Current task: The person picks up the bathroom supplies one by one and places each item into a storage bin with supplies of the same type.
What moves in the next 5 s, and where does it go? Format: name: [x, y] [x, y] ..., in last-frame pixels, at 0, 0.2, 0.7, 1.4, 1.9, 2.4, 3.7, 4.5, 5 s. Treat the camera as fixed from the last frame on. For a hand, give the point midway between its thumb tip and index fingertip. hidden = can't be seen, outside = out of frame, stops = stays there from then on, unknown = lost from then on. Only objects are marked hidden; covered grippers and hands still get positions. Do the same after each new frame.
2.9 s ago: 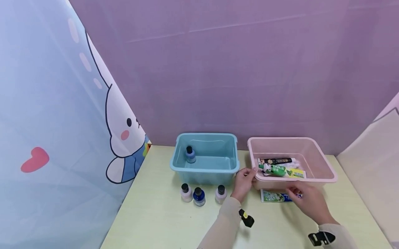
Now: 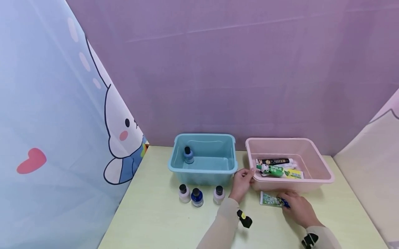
blue and green toothpaste tube: [281, 202] [281, 202] [282, 201] [284, 201] [286, 198] [287, 195] [290, 184] [289, 175] [289, 170]
right hand: [279, 204] [279, 204] [281, 203] [283, 202] [286, 200] [286, 197] [291, 186] [290, 177] [289, 171]

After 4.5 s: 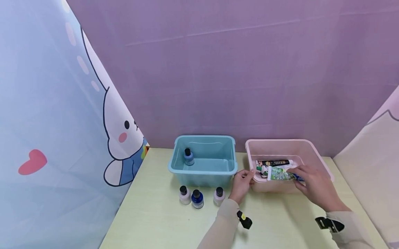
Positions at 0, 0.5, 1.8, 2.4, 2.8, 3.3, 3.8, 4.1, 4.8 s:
blue and green toothpaste tube: [289, 176] [288, 171] [289, 161] [286, 159] [286, 159] [285, 160] [284, 159] stops
right hand: [290, 178] [289, 172] [290, 162] [286, 159] stops

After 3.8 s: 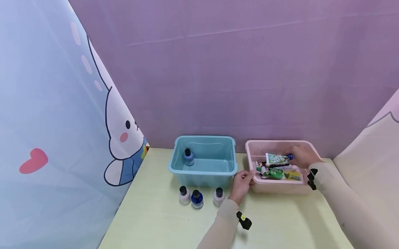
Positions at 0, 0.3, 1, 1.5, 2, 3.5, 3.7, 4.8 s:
blue and green toothpaste tube: [284, 159] [284, 159] [283, 157] [276, 163] stops
left hand: [253, 173] [253, 173] [253, 173] [253, 173] [253, 173] [254, 192] [251, 198] [192, 188]
right hand: [285, 159] [286, 159] [285, 158] [286, 152] [282, 155] [258, 164] [254, 163] [235, 165]

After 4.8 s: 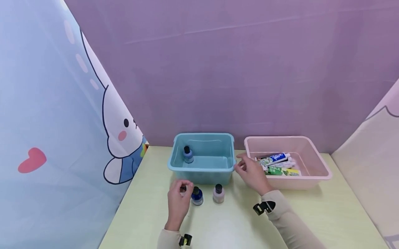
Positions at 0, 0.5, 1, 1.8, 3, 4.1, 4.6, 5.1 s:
pale pink bottle with black cap: [183, 191] [183, 191] [184, 192] [183, 192] [182, 191] [180, 185] [178, 182] [179, 179]
left hand: [192, 185] [183, 185] [183, 187] [183, 188] [180, 186] [178, 180] [177, 176] [177, 173]

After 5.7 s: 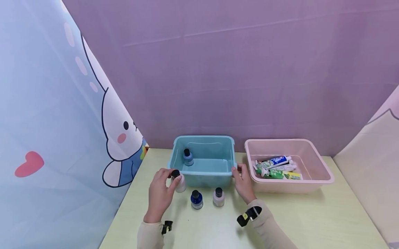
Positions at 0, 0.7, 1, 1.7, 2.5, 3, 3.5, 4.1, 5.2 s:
pale pink bottle with black cap: [178, 181] [179, 176] [180, 174] [185, 167] [191, 159] [192, 156] [194, 153] [192, 151] hidden
left hand: [177, 175] [178, 170] [179, 168] [185, 159] [192, 151] [193, 148] stops

